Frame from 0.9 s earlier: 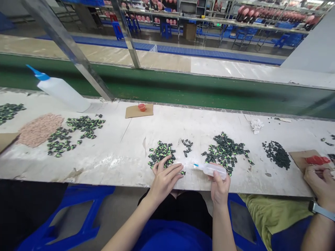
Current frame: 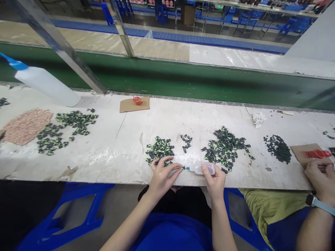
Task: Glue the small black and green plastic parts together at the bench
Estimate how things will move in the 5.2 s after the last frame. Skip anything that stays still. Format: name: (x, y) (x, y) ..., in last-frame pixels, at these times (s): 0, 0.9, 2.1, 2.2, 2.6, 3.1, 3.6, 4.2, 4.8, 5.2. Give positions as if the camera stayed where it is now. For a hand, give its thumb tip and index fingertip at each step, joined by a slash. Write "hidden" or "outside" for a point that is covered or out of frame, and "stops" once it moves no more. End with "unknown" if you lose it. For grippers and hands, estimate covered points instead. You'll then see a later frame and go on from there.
small glue bottle with blue tip: (203, 169) (204, 169) (200, 153) stops
black and green plastic part: (183, 168) (183, 168) (181, 166) (181, 166) (181, 166) (181, 167) (181, 167) (185, 171) (188, 173) (190, 178)
left hand: (179, 167)/(181, 167) (179, 167)/(181, 167) (183, 150)/(185, 153) (182, 150)/(185, 152) (183, 152)/(186, 155) (185, 166)/(189, 165) (179, 166)/(182, 164) (180, 170)/(185, 170) (184, 174)/(188, 172) (182, 173)/(189, 176)
right hand: (202, 165)/(201, 169) (203, 165)/(203, 172) (195, 150)/(199, 147) (193, 150)/(198, 146) (191, 167)/(199, 157) (189, 168)/(189, 167) (190, 171)/(186, 170) (187, 173)/(187, 168) (189, 177)/(186, 174) (190, 180)/(190, 181)

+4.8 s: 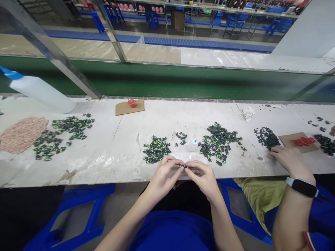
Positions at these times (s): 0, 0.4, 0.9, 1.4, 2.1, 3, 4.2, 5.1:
small glue bottle with blue tip: (194, 145) (194, 145) (194, 145) (194, 145) (196, 154) (196, 160) (196, 160) (204, 159)
black and green plastic part: (184, 167) (186, 170) (188, 175) hidden hidden hidden hidden hidden
left hand: (181, 167)/(185, 166) (178, 166)/(186, 169) (180, 170)/(188, 174) (166, 159)/(169, 157) (173, 163)/(176, 163) stops
right hand: (185, 169)/(183, 167) (186, 172)/(186, 173) (187, 175)/(187, 178) (225, 153)/(229, 149) (193, 159)/(198, 154) (194, 158)/(199, 163) (195, 157)/(200, 163) (204, 156)/(205, 160)

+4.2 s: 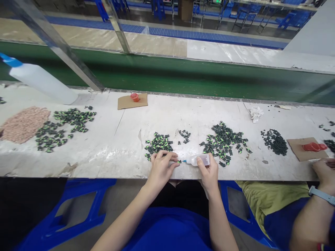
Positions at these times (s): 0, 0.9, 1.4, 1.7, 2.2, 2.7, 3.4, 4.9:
small glue bottle with blue tip: (199, 160) (208, 160) (197, 148) stops
black and green plastic part: (180, 162) (179, 162) (179, 162) (179, 162) (181, 162) (183, 161) (189, 166) (193, 173)
left hand: (177, 163)/(177, 159) (177, 162)/(178, 159) (177, 142)/(182, 144) (178, 144)/(184, 145) (182, 156)/(187, 159) (177, 160)/(182, 161) (185, 167)/(188, 166) (185, 169)/(194, 172)
right hand: (198, 157)/(203, 164) (207, 157)/(208, 161) (192, 150)/(205, 146) (196, 160)/(201, 157) (190, 161)/(184, 160) (186, 163)/(185, 162) (191, 169)/(189, 168) (193, 174)/(197, 163)

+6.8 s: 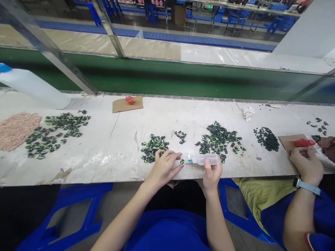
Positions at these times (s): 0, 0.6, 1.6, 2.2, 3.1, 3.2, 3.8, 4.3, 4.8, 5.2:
small glue bottle with blue tip: (206, 160) (201, 159) (202, 159) (206, 159) (195, 147) stops
black and green plastic part: (182, 162) (183, 160) (183, 160) (182, 160) hidden hidden (185, 162) (187, 163) (189, 166) (190, 168)
left hand: (181, 163)/(183, 156) (180, 160)/(182, 153) (180, 160)/(181, 152) (180, 160)/(181, 155) (185, 155)/(187, 157) (186, 161)/(191, 163) (180, 160)/(184, 160) (184, 164)/(187, 164) (186, 167)/(189, 165) (188, 169)/(189, 168)
right hand: (205, 158)/(206, 157) (199, 157)/(200, 158) (200, 157)/(202, 159) (205, 156)/(207, 158) (188, 161)/(192, 155) (189, 162)/(189, 161) (189, 163)/(186, 161) (189, 166)/(188, 164) (191, 169)/(188, 169) (192, 171)/(192, 171)

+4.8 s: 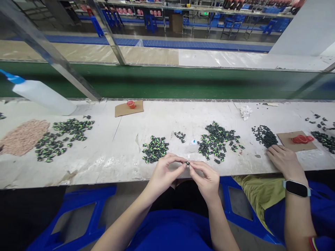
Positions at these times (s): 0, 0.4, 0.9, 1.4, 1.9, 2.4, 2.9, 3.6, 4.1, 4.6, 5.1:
small glue bottle with blue tip: (193, 146) (193, 146) (193, 146) (193, 146) (193, 146) (197, 148) (203, 158) (199, 160) stops
left hand: (185, 165)/(188, 163) (187, 167)/(188, 166) (188, 167)/(190, 166) (185, 166)/(191, 169) (168, 142)/(172, 143) (176, 153)/(184, 156) (180, 160)/(184, 153) (179, 160)/(182, 145) (179, 160)/(182, 145) (179, 160)/(181, 150) (179, 160)/(182, 151)
right hand: (190, 167)/(187, 166) (191, 169)/(191, 168) (191, 169)/(195, 162) (190, 169)/(193, 163) (227, 154)/(230, 150) (191, 149)/(197, 146) (201, 158)/(201, 155) (196, 158)/(198, 164) stops

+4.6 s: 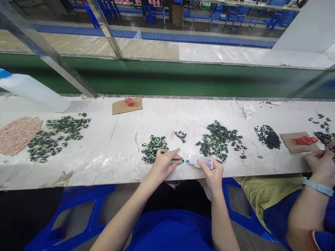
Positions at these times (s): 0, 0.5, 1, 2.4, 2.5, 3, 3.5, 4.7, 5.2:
small glue bottle with blue tip: (202, 162) (201, 162) (198, 148) (193, 148) stops
black and green plastic part: (183, 161) (182, 161) (182, 161) (184, 161) (186, 162) (188, 166) (190, 170) (223, 154) hidden
left hand: (180, 160)/(182, 150) (180, 160)/(182, 151) (173, 137)/(178, 136) (179, 159)/(183, 160) (181, 160)/(185, 161) (185, 167)/(189, 166) (188, 172)/(192, 170) (176, 157)/(179, 150) (163, 148)/(172, 151)
right hand: (198, 159)/(200, 166) (199, 160)/(202, 166) (194, 151)/(205, 147) (189, 163)/(188, 163) (188, 164)/(187, 162) (189, 167)/(190, 168) (190, 172)/(197, 166) (224, 154)/(224, 152) (191, 151)/(196, 148)

